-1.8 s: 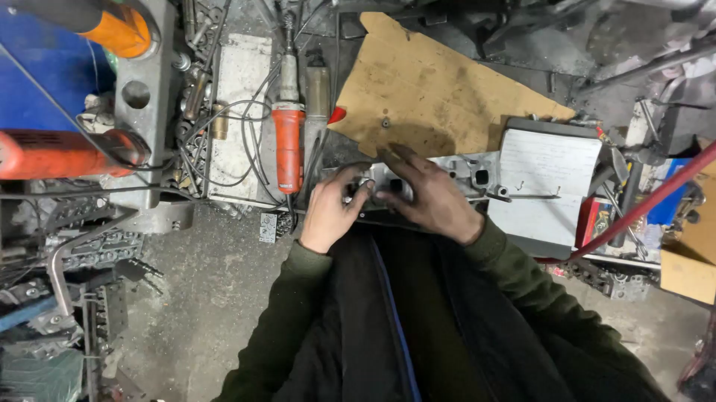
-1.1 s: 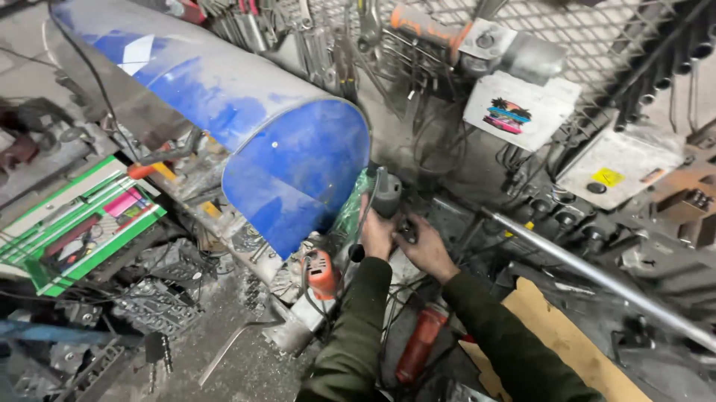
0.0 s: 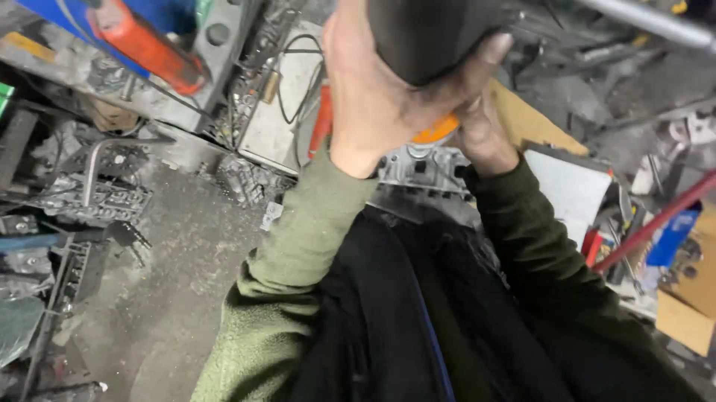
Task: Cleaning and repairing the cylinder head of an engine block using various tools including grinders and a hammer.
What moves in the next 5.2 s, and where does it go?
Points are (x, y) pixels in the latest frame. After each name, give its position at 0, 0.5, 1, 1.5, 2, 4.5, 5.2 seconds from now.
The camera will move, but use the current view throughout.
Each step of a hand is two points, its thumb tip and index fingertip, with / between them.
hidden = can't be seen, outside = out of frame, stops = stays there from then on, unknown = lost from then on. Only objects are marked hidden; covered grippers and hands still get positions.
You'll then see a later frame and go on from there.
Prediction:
orange and gray grinder: (427, 56) (527, 151) (491, 129) (497, 88) (502, 89) hidden outside
left hand: (494, 43)/outside (556, 154)/(536, 73) (505, 124)/(494, 79) (499, 106)/(502, 58) (505, 104)/(496, 64) unknown
right hand: (468, 106)/(431, 25) (538, 155)/(486, 105) (500, 146)/(480, 112) (493, 141)/(472, 110) (498, 138)/(472, 109) outside outside

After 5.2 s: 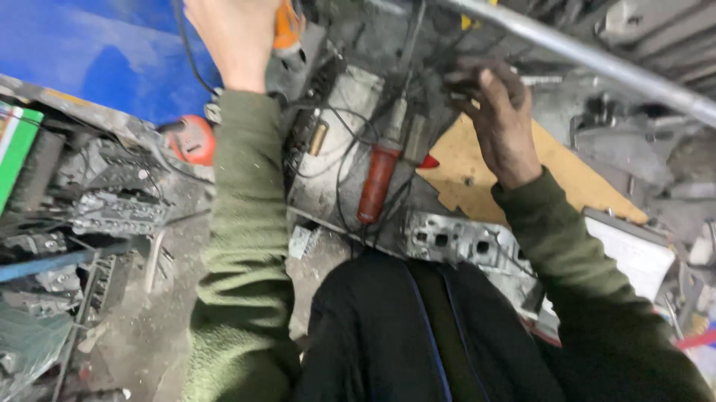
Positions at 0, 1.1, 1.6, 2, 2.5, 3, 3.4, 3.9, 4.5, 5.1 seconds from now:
orange and gray grinder: (280, 25) outside (312, 38) stops
small case of stamping punches: hidden outside outside (636, 152) (580, 302) (644, 356) (630, 352) (638, 363) (625, 350) (618, 353)
left hand: outside (335, 2)/outside (472, 215)/(465, 179) (538, 231)/(542, 169) (569, 282)/(621, 266) (606, 306)/(692, 309) (624, 319)/(690, 308) (604, 337)/(702, 330) (600, 321)/(685, 316) (632, 332)/(687, 314)
right hand: (484, 82)/(464, 72) (494, 111)/(482, 98) outside (602, 145)/(667, 134) (566, 304)/(599, 293) (581, 350)/(623, 361) outside (591, 369)/(637, 377) outside (600, 366)/(635, 355)

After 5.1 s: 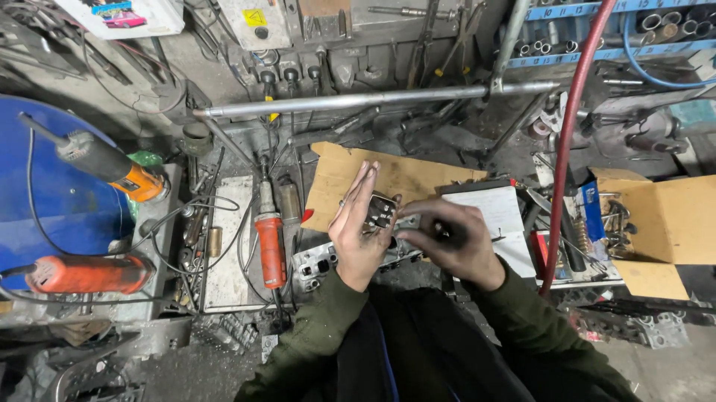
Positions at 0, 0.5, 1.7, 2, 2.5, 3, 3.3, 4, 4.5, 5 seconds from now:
small case of stamping punches: (379, 212) (377, 210) (358, 197) (354, 210) (365, 193) stops
steel stamping punch: hidden hidden hidden hidden hidden (385, 178) (424, 209) (416, 210) (385, 215) (379, 223)
steel stamping punch: hidden hidden hidden hidden (381, 217) (386, 192) stops
steel hammer: (571, 243) (571, 243) (571, 243) (571, 243) (571, 243) (571, 243) (571, 243) (545, 226) (547, 175) (531, 171)
open ring binder notebook: (492, 229) (492, 229) (492, 229) (492, 229) (492, 229) (492, 229) (492, 229) (492, 229) (492, 229) (507, 196)
left hand: (396, 200)/(371, 165) (391, 199)/(361, 167) (368, 208)/(363, 188) (362, 215)/(360, 198) (357, 199)/(353, 174) (390, 184)/(380, 168) (427, 211)/(423, 198) (420, 212)/(415, 205) (391, 217)/(386, 213) (385, 226)/(377, 220)
right hand: (404, 234)/(406, 211) (390, 242)/(394, 216) (479, 227)/(481, 223) (405, 203)/(407, 196) (387, 209)/(374, 201) (399, 177)/(395, 144) (441, 207)/(432, 199) (541, 219)/(554, 214) (544, 182)/(563, 161) (507, 161)/(516, 152)

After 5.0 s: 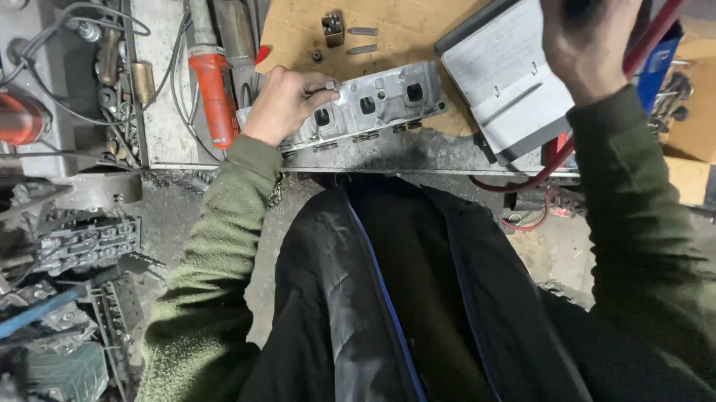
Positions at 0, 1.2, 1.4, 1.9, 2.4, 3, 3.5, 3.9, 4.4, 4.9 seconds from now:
steel stamping punch: (327, 88) (310, 76) (308, 71) (314, 69) (312, 71) (310, 73) (317, 75) stops
steel hammer: (582, 11) (386, 122) (364, 116) (337, 113) (334, 107) (326, 105) (315, 131) (349, 123) (362, 115) (331, 114)
open ring binder notebook: (515, 80) (357, 137) stops
left hand: (334, 94)/(326, 82) (319, 85)/(312, 73) (320, 79)/(312, 67) (325, 78)/(317, 66) (326, 81)/(317, 66) (325, 83)/(317, 67) (327, 87)/(318, 77) (328, 83)/(313, 72) (327, 86)/(311, 76) (332, 88)/(317, 79)
right hand: (542, 11)/outside (379, 137)/(396, 137) (369, 127)/(389, 127) (342, 129)/(363, 118) (339, 124)/(361, 120) (334, 125)/(356, 117) (313, 121)/(331, 112) (353, 141)/(378, 137) (364, 134)/(388, 137) (342, 130)/(364, 123)

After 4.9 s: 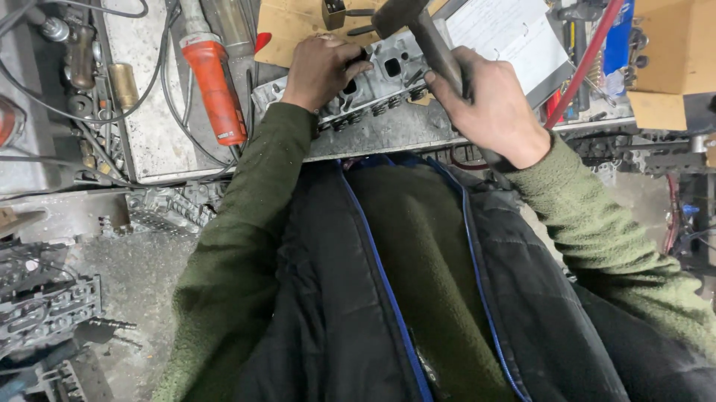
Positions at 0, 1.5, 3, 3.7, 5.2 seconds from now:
steel stamping punch: (357, 57) (350, 9) hidden hidden (326, 35)
steel stamping punch: (360, 30) (360, 30) (372, 32) (360, 6) (356, 29)
steel hammer: (436, 54) (502, 34) (467, 31) (453, 29) (490, 30)
left hand: (370, 67)/(352, 60) (350, 16)/(345, 12) (367, 41)/(362, 45) (361, 9)/(357, 12) outside/(363, 1)
right hand: (433, 77)/(446, 72) (490, 59)/(501, 69) (459, 50)/(463, 65) (446, 57)/(454, 71) (481, 49)/(479, 64)

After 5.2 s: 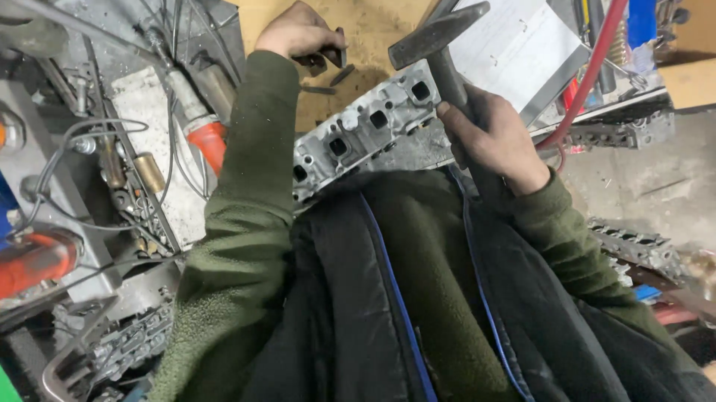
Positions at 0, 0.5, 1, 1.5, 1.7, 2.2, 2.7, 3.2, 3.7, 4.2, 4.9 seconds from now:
steel stamping punch: (340, 47) (320, 116) (327, 111) (325, 114) (322, 114) (326, 116) (332, 121) (329, 119) stops
steel hammer: (450, 84) (417, 114) (398, 112) (384, 114) (381, 113) (396, 107) (408, 117) (415, 103) (401, 104) (397, 105) (380, 125)
left hand: (342, 41)/(333, 47) (331, 114)/(325, 100) (339, 112)/(327, 98) (337, 114)/(326, 101) (336, 113)/(327, 99) (337, 115)/(333, 99) (337, 117)/(329, 101) (342, 120)/(334, 110) (343, 119)/(333, 107) (343, 115)/(335, 104) (345, 114)/(333, 100)
right hand: (442, 108)/(447, 114) (413, 142)/(431, 142) (398, 141)/(408, 132) (384, 139)/(401, 128) (382, 139)/(401, 129) (387, 125)/(406, 120) (398, 143)/(420, 131) (406, 129)/(426, 128) (397, 134)/(413, 125) (395, 134)/(406, 123) (386, 151)/(397, 129)

